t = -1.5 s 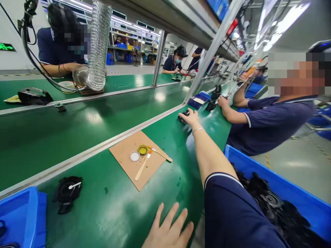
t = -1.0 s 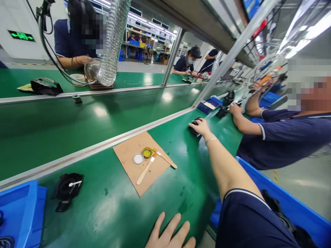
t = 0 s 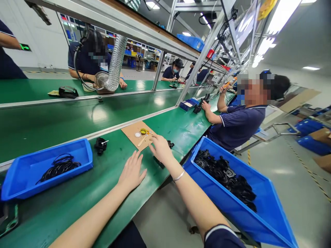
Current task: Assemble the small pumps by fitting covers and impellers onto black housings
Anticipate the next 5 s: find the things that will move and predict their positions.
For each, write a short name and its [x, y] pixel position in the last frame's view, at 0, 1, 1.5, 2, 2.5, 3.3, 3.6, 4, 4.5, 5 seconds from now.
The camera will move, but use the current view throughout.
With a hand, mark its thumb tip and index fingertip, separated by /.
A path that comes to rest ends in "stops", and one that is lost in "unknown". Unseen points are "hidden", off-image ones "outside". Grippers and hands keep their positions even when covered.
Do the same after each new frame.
wooden-handled brush with orange bristles: [143, 140] [168, 140] [153, 138] [149, 126] [146, 126] [153, 129] [155, 130] [153, 127] [151, 129] [115, 161]
black pump housing with white shaft: [159, 163] [161, 160] [127, 182] [110, 189] [110, 189] [109, 193] [109, 193] [109, 194] [102, 185] [97, 195]
left hand: [145, 169]/[144, 156] [157, 167]/[159, 156] [125, 187]/[130, 169] [114, 191]/[114, 178] [101, 181]/[112, 175] [102, 186]/[111, 179] [102, 187]/[111, 179] [103, 187]/[111, 179] [96, 181]/[102, 172] [90, 185]/[108, 184]
right hand: [149, 145]/[150, 140] [172, 137]/[171, 137] [158, 135]/[157, 136] [150, 121]/[151, 122] [144, 121]/[146, 124] unknown

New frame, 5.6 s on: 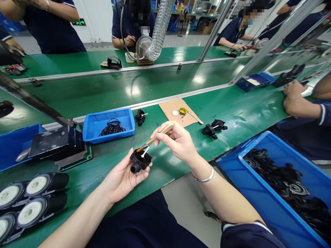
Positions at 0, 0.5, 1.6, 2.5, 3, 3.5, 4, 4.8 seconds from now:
wooden-handled brush with orange bristles: [156, 138] [155, 137] [163, 143] [167, 143] [164, 151] [161, 151] [172, 143] [219, 129]
black pump housing with white shaft: [140, 161] [140, 161] [142, 158] [141, 156] [139, 160] [136, 160] [138, 158] [145, 125]
left hand: [135, 151]/[148, 156] [135, 151]/[149, 157] [140, 159]/[138, 146] [143, 167]/[136, 146] [140, 170]/[136, 152] [132, 173]/[124, 165] [142, 166]/[135, 149] [151, 138]/[149, 124]
right hand: [158, 135]/[160, 133] [157, 134]/[159, 133] [160, 143]/[163, 141] [162, 145]/[169, 144] [163, 147]/[170, 146] [165, 140]/[168, 143] [175, 140]/[180, 143] [220, 131]/[217, 125]

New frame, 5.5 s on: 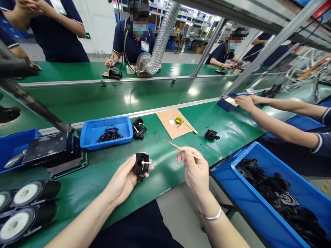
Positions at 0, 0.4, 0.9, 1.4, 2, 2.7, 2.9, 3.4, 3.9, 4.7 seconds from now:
wooden-handled brush with orange bristles: [181, 148] [173, 149] [163, 151] [161, 151] [162, 154] [166, 155] [166, 154] [168, 154] [170, 155] [171, 159]
black pump housing with white shaft: [141, 165] [140, 169] [140, 171] [140, 172] [141, 172] [144, 172] [145, 172] [145, 171] [144, 168] [142, 169]
left hand: [137, 155]/[146, 153] [136, 162]/[145, 159] [135, 161]/[147, 165] [136, 161]/[148, 166] [136, 162]/[148, 165] [141, 163]/[148, 163] [143, 165]/[147, 161] [144, 170]/[143, 159] [145, 177]/[140, 157] [143, 180]/[141, 159]
right hand: [186, 151]/[180, 151] [181, 147]/[174, 146] [170, 150]/[165, 150] [166, 148]/[161, 150] [165, 153]/[160, 156] [166, 153]/[165, 152] [167, 153]/[167, 150] [168, 153]/[170, 154] [171, 156]/[173, 157] [172, 161]/[175, 165]

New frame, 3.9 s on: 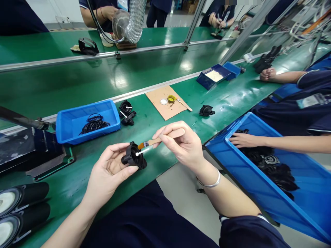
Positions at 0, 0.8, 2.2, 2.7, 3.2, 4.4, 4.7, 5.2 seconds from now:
wooden-handled brush with orange bristles: [161, 139] [162, 144] [156, 152] [170, 141] [239, 113] [176, 131] [184, 95] [176, 90]
black pump housing with white shaft: [134, 156] [131, 158] hidden [126, 151] [145, 130] [138, 116] stops
black pump housing with white shaft: [206, 111] [206, 111] [206, 111] [206, 111] [206, 111] [141, 142] [141, 150] [144, 154]
right hand: [162, 139]/[165, 141] [164, 146]/[167, 150] [160, 144]/[163, 145] [176, 140]/[178, 146] [247, 117]/[243, 111] [177, 148]/[174, 132] [190, 87]/[185, 88] [175, 84]/[174, 85]

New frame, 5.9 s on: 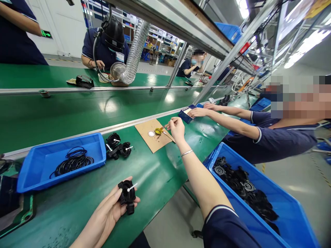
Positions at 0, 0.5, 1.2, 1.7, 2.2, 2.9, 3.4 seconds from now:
wooden-handled brush with orange bristles: [167, 126] [172, 130] [172, 136] [149, 161] [142, 169] [142, 175] [144, 176]
black pump housing with white shaft: [127, 194] [128, 196] [127, 195] [119, 196] [121, 199] [121, 199] [123, 204]
left hand: [121, 186]/[128, 176] [122, 187]/[129, 177] [120, 187]/[128, 177] [114, 187]/[130, 188] [116, 189]/[133, 193] [116, 190]/[131, 189] [118, 192]/[131, 191]
right hand: [169, 119]/[170, 119] [177, 123]/[176, 123] [179, 129]/[178, 129] [155, 157]/[155, 154] [147, 166]/[147, 163] [144, 175]/[143, 173] [147, 178]/[147, 173]

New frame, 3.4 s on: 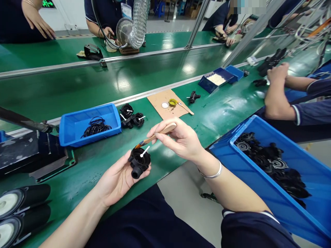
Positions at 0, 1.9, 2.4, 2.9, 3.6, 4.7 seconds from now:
wooden-handled brush with orange bristles: [155, 136] [165, 154] [161, 159] [181, 137] [205, 94] [166, 142]
black pump housing with white shaft: [139, 162] [136, 161] [130, 164] [133, 158] [135, 127] [130, 132]
black pump housing with white shaft: [193, 97] [193, 97] [193, 97] [193, 97] [193, 97] [131, 147]
left hand: [134, 152]/[145, 152] [138, 176]/[124, 164] [125, 172]/[122, 177] [136, 164]/[125, 151] [137, 131]/[131, 116] [116, 141]/[127, 134]
right hand: [158, 138]/[158, 133] [167, 150]/[172, 147] [167, 146]/[171, 149] [189, 132]/[190, 137] [209, 86]/[207, 85] [167, 159]/[161, 145]

